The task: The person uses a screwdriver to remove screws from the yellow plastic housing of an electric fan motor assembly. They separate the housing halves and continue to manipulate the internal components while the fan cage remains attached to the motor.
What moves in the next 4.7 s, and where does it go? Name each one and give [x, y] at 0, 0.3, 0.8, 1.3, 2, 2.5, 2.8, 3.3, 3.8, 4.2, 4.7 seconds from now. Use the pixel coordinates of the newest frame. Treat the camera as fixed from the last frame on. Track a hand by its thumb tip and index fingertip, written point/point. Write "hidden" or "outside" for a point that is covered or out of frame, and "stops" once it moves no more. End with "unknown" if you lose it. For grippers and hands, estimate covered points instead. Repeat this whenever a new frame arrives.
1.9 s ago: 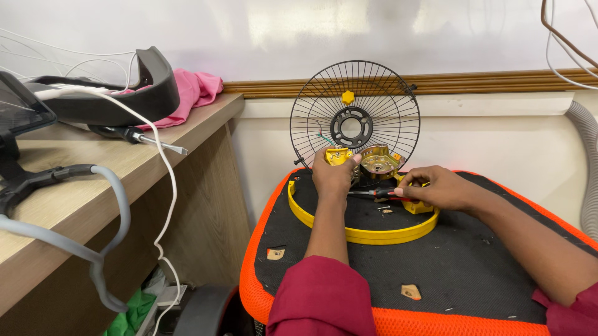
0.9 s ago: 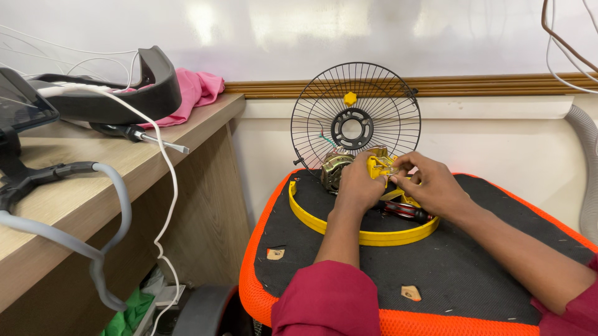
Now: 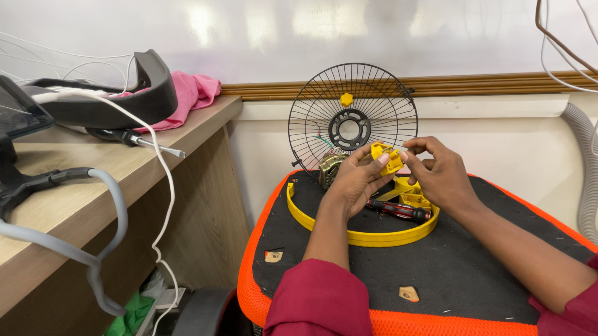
red and black screwdriver: [392, 209] [392, 209] [392, 209] [392, 209] [392, 209] [392, 209] [392, 209] [392, 209] [392, 209] [392, 209] [402, 162]
yellow plastic housing half: [387, 158] [386, 158] [389, 159] [388, 159] [384, 160] [382, 161] [360, 159] [353, 159] [351, 160] [348, 160] [354, 161]
left hand: [386, 156]/[380, 144] [388, 157]/[380, 146] [396, 166]/[384, 151] [392, 157]/[386, 160] [383, 151]/[386, 159] [384, 154]/[386, 165] [372, 153]/[373, 154] [370, 150]/[369, 155] [369, 154]/[368, 156] [360, 143]/[359, 152] [377, 165]/[352, 157]
right hand: [402, 156]/[406, 148] [400, 161]/[401, 157] [401, 160]/[404, 162] [398, 167]/[402, 166] [395, 163]/[401, 166] [393, 165]/[397, 167] [383, 178]/[386, 178] [383, 214]/[384, 200] [385, 190]/[388, 190] [408, 178]/[409, 184] [425, 157]/[433, 145]

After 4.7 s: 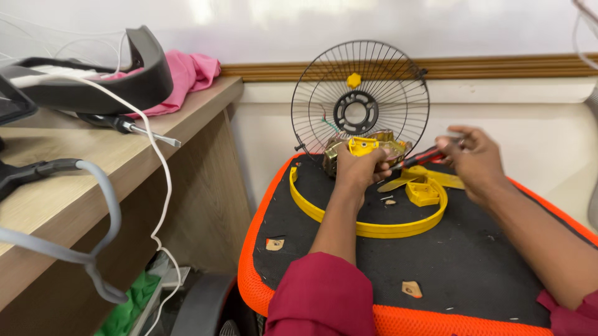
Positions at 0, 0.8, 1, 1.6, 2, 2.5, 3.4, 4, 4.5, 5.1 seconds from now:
red and black screwdriver: [419, 159] [368, 106] [347, 107] [336, 86] [396, 99] [389, 109] [394, 127] [412, 135] [428, 153] [416, 167]
yellow plastic housing half: [363, 147] [364, 158] [363, 156] [365, 152] [356, 151] [362, 157] [368, 162] [365, 156] [371, 144] [354, 149]
left hand: [387, 151]/[361, 142] [374, 150]/[359, 150] [374, 150]/[361, 149] [377, 148]/[363, 143] [345, 137]/[363, 142] [345, 144]/[366, 150] [378, 147]/[380, 159] [375, 144]/[380, 162] [383, 133]/[384, 152] [365, 138]/[359, 157]
right hand: [440, 143]/[449, 129] [445, 123]/[455, 117] [424, 129]/[440, 113] [399, 148]/[411, 108] [468, 119]/[475, 122] [446, 137]/[483, 119] [465, 128]/[473, 130] [468, 136]/[463, 136] [466, 136]/[464, 142] [454, 136]/[453, 150]

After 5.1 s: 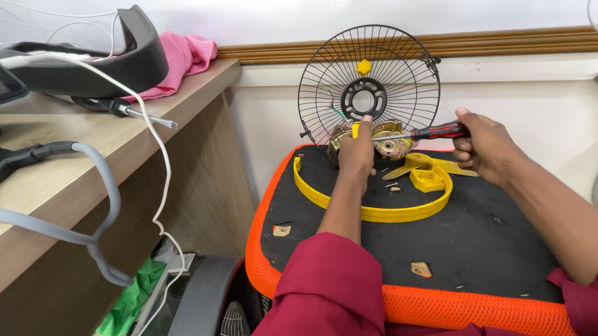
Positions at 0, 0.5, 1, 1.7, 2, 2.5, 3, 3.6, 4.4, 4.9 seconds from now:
red and black screwdriver: [428, 133] [425, 140] [423, 137] [413, 144] [408, 142] [413, 140] [413, 138] [415, 137] [417, 140] [412, 138]
yellow plastic housing half: [356, 131] [362, 130] [362, 128] [356, 138] [348, 141] [346, 141] [348, 133] [348, 127] [349, 129] [348, 134]
left hand: [367, 117]/[361, 140] [374, 120]/[361, 136] [373, 118]/[359, 135] [369, 125]/[346, 140] [359, 124]/[347, 143] [354, 126]/[350, 145] [358, 118]/[348, 138] stops
right hand: [458, 114]/[458, 129] [455, 124]/[453, 142] [451, 122]/[454, 130] [440, 131]/[437, 142] [435, 126]/[435, 136] [446, 128]/[440, 135] [450, 129]/[444, 132] [447, 120]/[444, 133] [446, 124]/[443, 141] [441, 124]/[442, 135]

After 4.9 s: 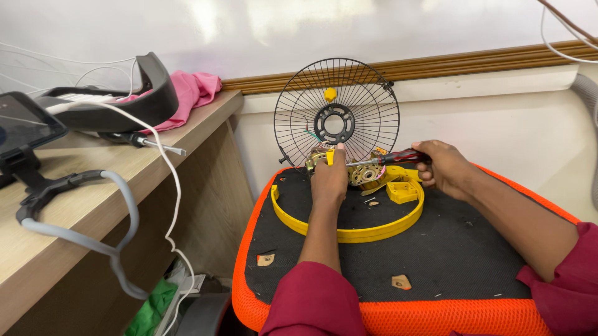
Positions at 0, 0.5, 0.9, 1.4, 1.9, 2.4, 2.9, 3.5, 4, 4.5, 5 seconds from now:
red and black screwdriver: [391, 158] [388, 159] [396, 155] [408, 154] [422, 149] [411, 149] [411, 148] [404, 146] [406, 149] [410, 148] [404, 144]
yellow plastic housing half: [330, 157] [327, 157] [332, 155] [348, 154] [363, 141] [351, 140] [351, 139] [345, 138] [348, 140] [350, 140] [341, 140]
left hand: [340, 142]/[332, 161] [337, 146]/[328, 161] [342, 142]/[332, 159] [356, 143]/[345, 159] [371, 130]/[356, 147] [359, 129]/[351, 146] [360, 129]/[341, 139] [353, 127]/[343, 140] [357, 128]/[346, 143] [360, 130]/[346, 143] [346, 122]/[345, 141]
right hand: [415, 144]/[417, 153] [413, 146]/[413, 155] [422, 142]/[422, 150] [435, 139]/[434, 152] [452, 135]/[451, 150] [435, 137]/[438, 152] [433, 137]/[434, 149] [433, 133]/[434, 145] [431, 136]/[432, 151] [436, 139]/[432, 149] [436, 135]/[436, 136]

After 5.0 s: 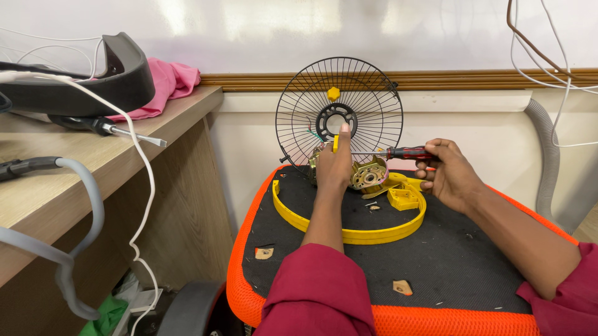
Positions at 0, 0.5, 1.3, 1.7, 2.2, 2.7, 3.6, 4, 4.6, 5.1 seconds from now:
right hand: [432, 145]/[430, 147] [423, 147]/[422, 154] [423, 149]/[417, 154] [423, 152]/[420, 158] [427, 153]/[422, 166] [419, 153]/[416, 166] [422, 149]/[419, 159] [419, 152]/[419, 154] [425, 148]/[424, 161] [421, 145]/[420, 158]

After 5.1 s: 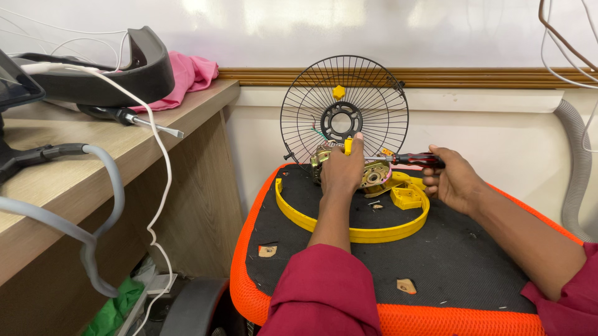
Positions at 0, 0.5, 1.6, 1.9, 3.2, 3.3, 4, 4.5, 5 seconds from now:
red and black screwdriver: [406, 160] [403, 160] [406, 158] [404, 158] [398, 160] [397, 162] [399, 180] stops
yellow plastic housing half: [349, 146] [346, 144] [344, 145] [343, 145] [328, 145] [327, 145] [326, 151] stops
left hand: [359, 136]/[344, 152] [357, 134]/[343, 150] [355, 132]/[338, 150] [354, 133]/[336, 149] [336, 132]/[342, 144] [334, 132]/[341, 144] [335, 136]/[340, 151] stops
right hand: [433, 148]/[431, 161] [432, 148]/[432, 162] [434, 148]/[433, 160] [431, 151]/[429, 159] [453, 141]/[418, 159] [444, 147]/[422, 157] [391, 154]/[390, 147] [394, 155]/[402, 150] [405, 154]/[405, 151]

